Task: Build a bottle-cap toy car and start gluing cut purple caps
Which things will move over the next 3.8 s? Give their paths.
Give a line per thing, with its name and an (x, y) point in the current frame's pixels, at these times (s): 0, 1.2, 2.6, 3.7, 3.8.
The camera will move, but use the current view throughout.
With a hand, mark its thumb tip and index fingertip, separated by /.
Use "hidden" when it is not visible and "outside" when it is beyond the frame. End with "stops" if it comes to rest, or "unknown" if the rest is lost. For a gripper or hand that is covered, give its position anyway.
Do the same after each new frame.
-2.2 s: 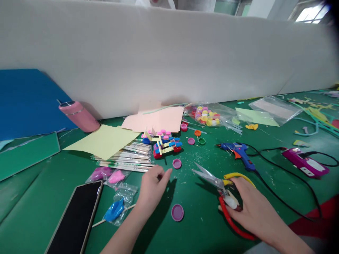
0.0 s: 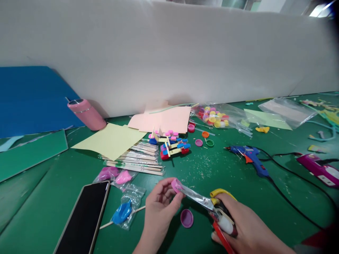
scissors with red and yellow handles: (213, 207) (212, 206) (213, 214) stops
right hand: (217, 232)/(214, 209) (214, 230)/(220, 226) (218, 236)/(220, 227) (223, 222)/(220, 249) (222, 216)/(216, 244)

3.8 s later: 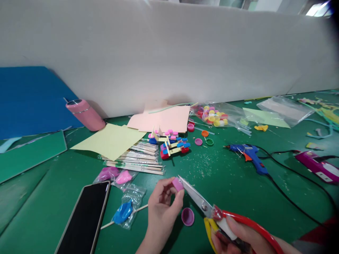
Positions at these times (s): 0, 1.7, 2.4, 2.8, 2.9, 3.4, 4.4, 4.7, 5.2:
scissors with red and yellow handles: (212, 212) (222, 193) (212, 206) (219, 198) (216, 200) (213, 206) (211, 207) (212, 206) (213, 199)
right hand: (222, 213)/(216, 241) (216, 208)/(216, 211) (213, 229)/(214, 212) (215, 213)/(219, 207) (217, 220)/(219, 207) (212, 225)/(215, 210) (212, 227)/(216, 213) (211, 223)/(215, 210) (211, 218)/(220, 219)

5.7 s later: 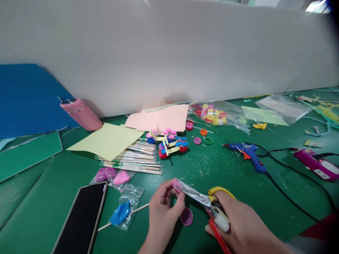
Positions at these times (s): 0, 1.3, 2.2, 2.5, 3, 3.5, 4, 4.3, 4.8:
scissors with red and yellow handles: (210, 205) (212, 203) (216, 203) (216, 205) (220, 194) (212, 196) (198, 178) (202, 174) (201, 173)
pinkish-purple bottle cap: (178, 187) (177, 186) (176, 187) (175, 187) (176, 188) (180, 189) (184, 192) stops
left hand: (183, 192)/(179, 182) (179, 193)/(178, 180) (180, 193)/(179, 181) (177, 193)/(176, 180) (180, 193)/(178, 183) (181, 194)/(180, 183) (182, 198)/(182, 187) stops
right hand: (212, 225)/(214, 210) (216, 225)/(217, 205) (219, 220)/(222, 208) (218, 221)/(220, 207) (216, 205)/(220, 201) (206, 209)/(208, 199) (185, 194)/(190, 185) (185, 190)/(191, 185) (185, 194)/(190, 185)

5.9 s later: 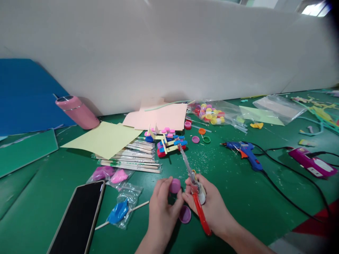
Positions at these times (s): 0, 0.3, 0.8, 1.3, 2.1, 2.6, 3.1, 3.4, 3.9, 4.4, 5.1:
scissors with red and yellow handles: (194, 188) (209, 176) (208, 199) (207, 202) (209, 200) (209, 205) (209, 204) (211, 203) (211, 200) (207, 202) (209, 199)
left hand: (180, 191)/(178, 181) (179, 189)/(174, 176) (177, 187)/(172, 176) (180, 190)/(175, 180) (179, 189)/(175, 180) (178, 191)/(176, 180) (180, 188)/(176, 183) (179, 185)/(174, 182) (178, 187)/(173, 181) (180, 192)/(178, 184) (179, 192)/(176, 183)
right hand: (183, 192)/(187, 186) (202, 183)/(204, 176) (208, 218)/(211, 201) (206, 216)/(210, 204) (209, 219)/(214, 203) (206, 219)/(213, 210) (210, 226)/(220, 224) (212, 225)/(214, 209) (211, 216)/(214, 205) (206, 220)/(210, 207) (206, 216)/(217, 219)

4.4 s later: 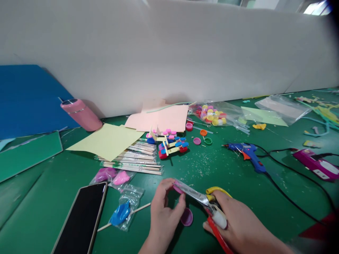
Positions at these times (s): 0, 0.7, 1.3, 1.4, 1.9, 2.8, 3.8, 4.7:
scissors with red and yellow handles: (209, 204) (210, 201) (211, 204) (210, 206) (210, 206) (211, 207) (211, 202) (217, 190)
left hand: (181, 194)/(179, 186) (180, 194)/(177, 184) (181, 193)/(178, 185) (180, 192)/(177, 184) (177, 192)/(173, 185) (182, 191)/(178, 183) (180, 190)/(176, 180) (183, 195)/(177, 185)
right hand: (208, 223)/(212, 210) (208, 218)/(219, 222) (211, 220)/(214, 206) (210, 221)/(214, 211) (210, 219)/(218, 223) (207, 220)/(215, 214) (208, 219)/(212, 205) (211, 201)/(218, 201)

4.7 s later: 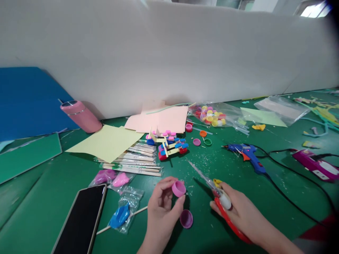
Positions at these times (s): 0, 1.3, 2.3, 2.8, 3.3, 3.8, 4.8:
scissors with red and yellow handles: (217, 192) (223, 193) (249, 188) (248, 184) (238, 181) (223, 183) (221, 197)
pinkish-purple bottle cap: (179, 188) hidden hidden (175, 194) (175, 194) (175, 194) hidden
pinkish-purple bottle cap: (197, 143) (197, 143) (197, 143) (202, 162) (214, 203) (205, 187) (186, 184)
left hand: (183, 197)/(177, 187) (203, 183)/(192, 175) (199, 162)/(202, 161) (204, 146)/(206, 146) (215, 200)/(211, 203) (199, 193)/(201, 187) (193, 188)/(186, 180)
right hand: (211, 203)/(218, 203) (224, 205)/(229, 197) (242, 194)/(245, 186) (242, 192)/(242, 183) (219, 197)/(220, 187) (205, 199)/(208, 186) (221, 212)/(223, 198)

